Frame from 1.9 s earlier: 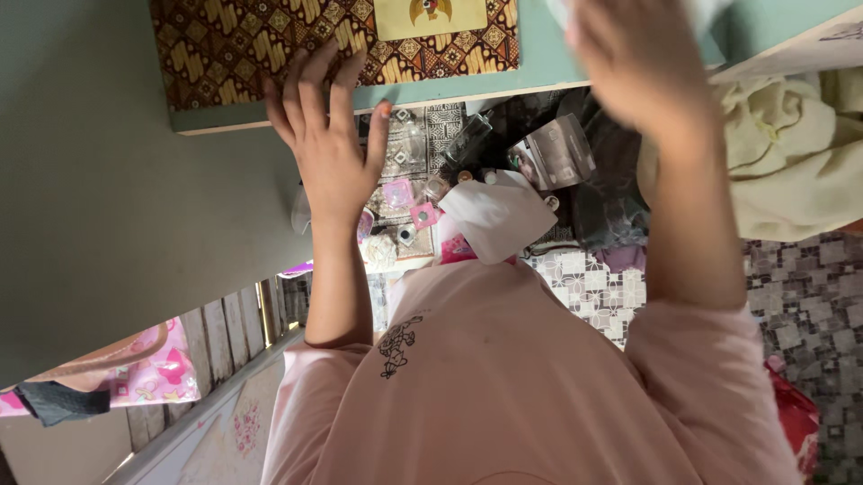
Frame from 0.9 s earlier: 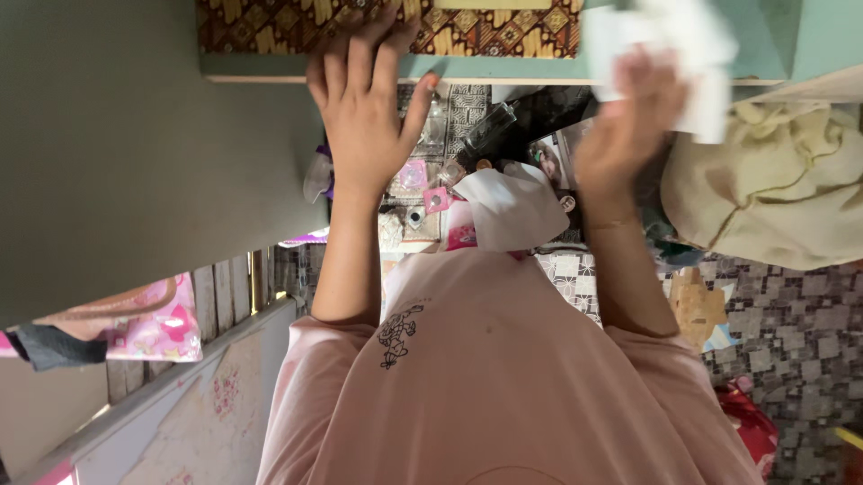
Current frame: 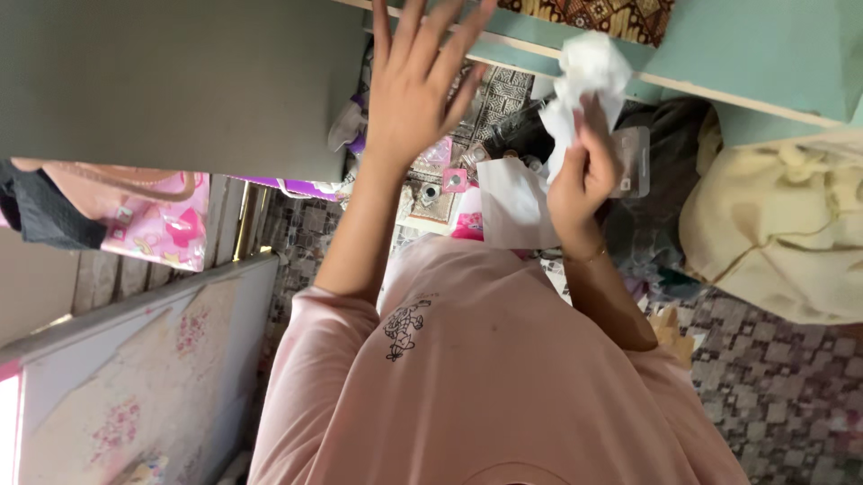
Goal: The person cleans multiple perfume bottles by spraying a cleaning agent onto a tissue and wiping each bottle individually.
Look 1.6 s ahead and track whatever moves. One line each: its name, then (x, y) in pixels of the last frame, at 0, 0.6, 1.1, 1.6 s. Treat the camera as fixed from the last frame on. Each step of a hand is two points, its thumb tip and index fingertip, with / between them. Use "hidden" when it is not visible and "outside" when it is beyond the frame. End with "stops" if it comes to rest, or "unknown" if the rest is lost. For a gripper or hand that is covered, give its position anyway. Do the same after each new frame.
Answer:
white tissue: (587, 92) (511, 137) (502, 123) (519, 99)
left hand: (478, 61)/(476, 9) (460, 193)/(447, 163) (426, 205)/(417, 174) (435, 181)/(430, 152)
right hand: (578, 132)/(578, 111) (518, 160)/(515, 145) (505, 143)/(505, 126) (519, 118)/(521, 103)

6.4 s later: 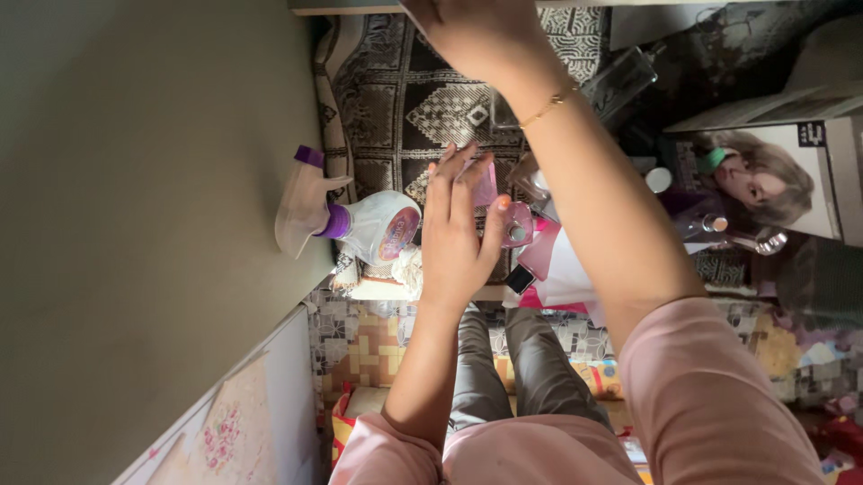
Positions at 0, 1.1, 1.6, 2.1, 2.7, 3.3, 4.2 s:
white tissue: hidden hidden hidden hidden outside (602, 302) (748, 360)
left hand: (506, 199)/(485, 159) (497, 225)/(474, 182) (486, 228)/(463, 186) (486, 230)/(462, 188) (495, 330)/(466, 277) (515, 414)/(550, 348) (629, 378)/(686, 387)

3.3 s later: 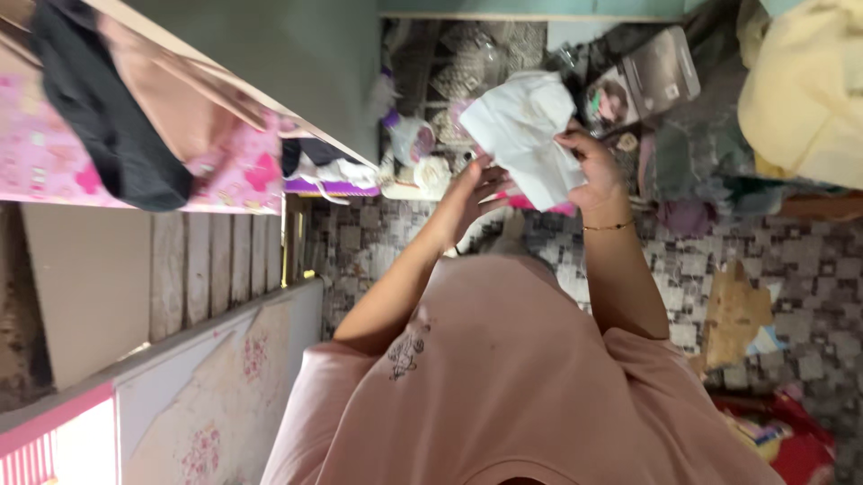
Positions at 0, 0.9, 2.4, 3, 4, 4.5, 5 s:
white tissue: (523, 135) (588, 157) (493, 158) (433, 189) (432, 163) (427, 167) (421, 177)
spray bottle with purple nozzle: (402, 128) (402, 128) (402, 128) (399, 117) (487, 165) (484, 159) (427, 97)
left hand: (478, 166)/(497, 153) (531, 157)/(552, 150) (487, 156)/(487, 149) (422, 204)/(414, 188) (434, 184)/(421, 159) (424, 173)/(419, 162) (416, 186)/(417, 180)
right hand: (563, 134)/(549, 108) (606, 144)/(607, 138) (514, 178)/(498, 155) (393, 130)/(398, 84) (473, 173)/(468, 169) (471, 170)/(468, 161) (418, 107)/(428, 84)

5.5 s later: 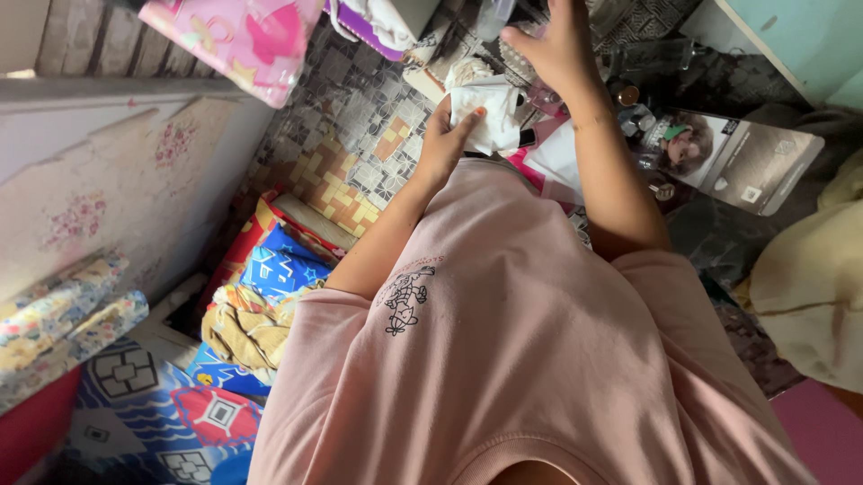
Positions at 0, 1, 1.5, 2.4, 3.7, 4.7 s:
white tissue: (487, 115) (635, 114) (577, 115) (621, 99) (614, 85) (633, 94)
spray bottle with purple nozzle: (502, 16) outside stops
small clear perfume bottle with black cap: hidden (522, 93) (542, 89) (592, 79) (596, 46) (605, 15)
left hand: (479, 112)/(480, 98) (524, 114)/(522, 97) (542, 112)/(564, 115) (609, 102)/(590, 77) (585, 62)/(615, 68) (617, 32)/outside
right hand: (507, 29)/outside (631, 126)/(628, 126) (590, 138)/(571, 115) (599, 140)/(592, 127) (609, 122)/(620, 96) (646, 108)/(643, 85)

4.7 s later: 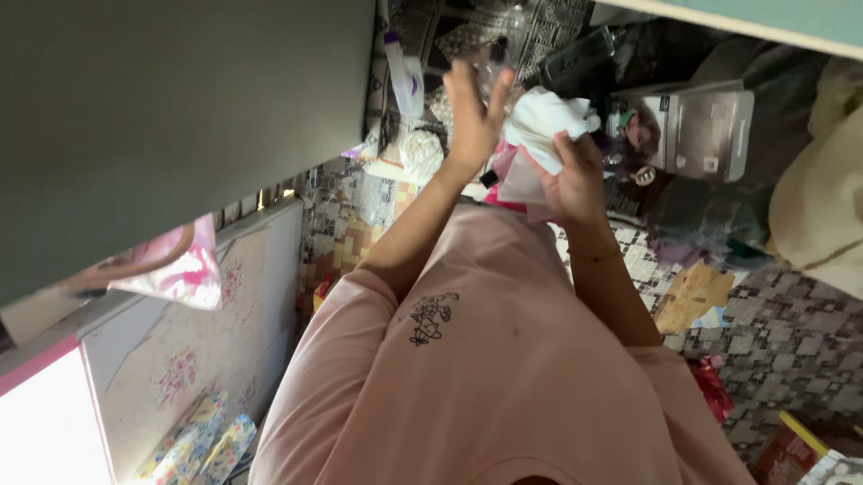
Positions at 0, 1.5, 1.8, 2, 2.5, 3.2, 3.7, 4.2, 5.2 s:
white tissue: (546, 124) (570, 68) (587, 62) (592, 60) (534, 91) (529, 92) (551, 86) (571, 130) (545, 104)
amber perfume bottle with silver cap: (518, 103) (518, 103) (518, 103) (518, 103) (518, 120) (516, 147) (525, 129) (524, 124) (510, 95)
right hand: (563, 132)/(553, 111) (588, 77)/(588, 55) (599, 72)/(602, 50) (608, 73)/(614, 49) (547, 111)/(555, 89) (540, 111)/(529, 95) (550, 105)/(554, 102) (576, 114)/(584, 99) (525, 126)/(535, 103)

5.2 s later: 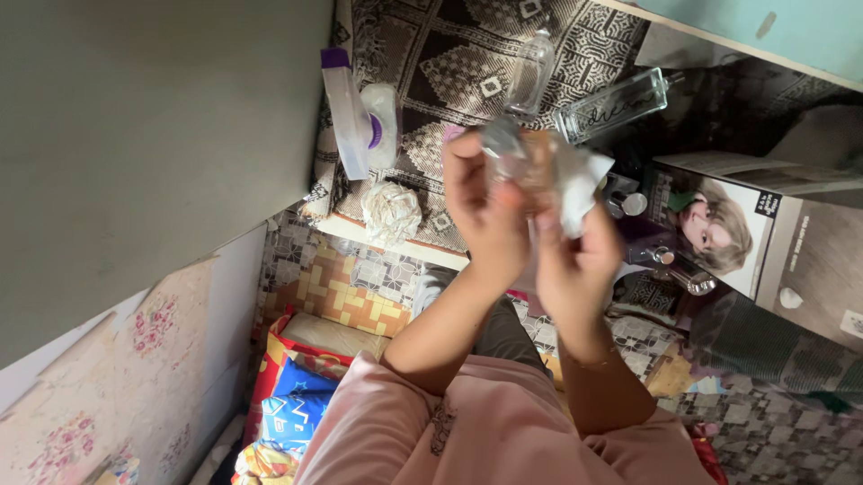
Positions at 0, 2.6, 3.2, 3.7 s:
white tissue: (577, 186) (584, 119) (463, 140) (582, 155)
light pink square perfume bottle: (454, 135) (454, 135) (426, 169) (447, 199)
left hand: (515, 177)/(500, 153) (460, 55)/(418, 7) (481, 184)/(460, 127) (469, 234)/(468, 170)
right hand: (542, 215)/(560, 182) (588, 140)/(598, 113) (495, 177)/(482, 146) (587, 173)/(604, 159)

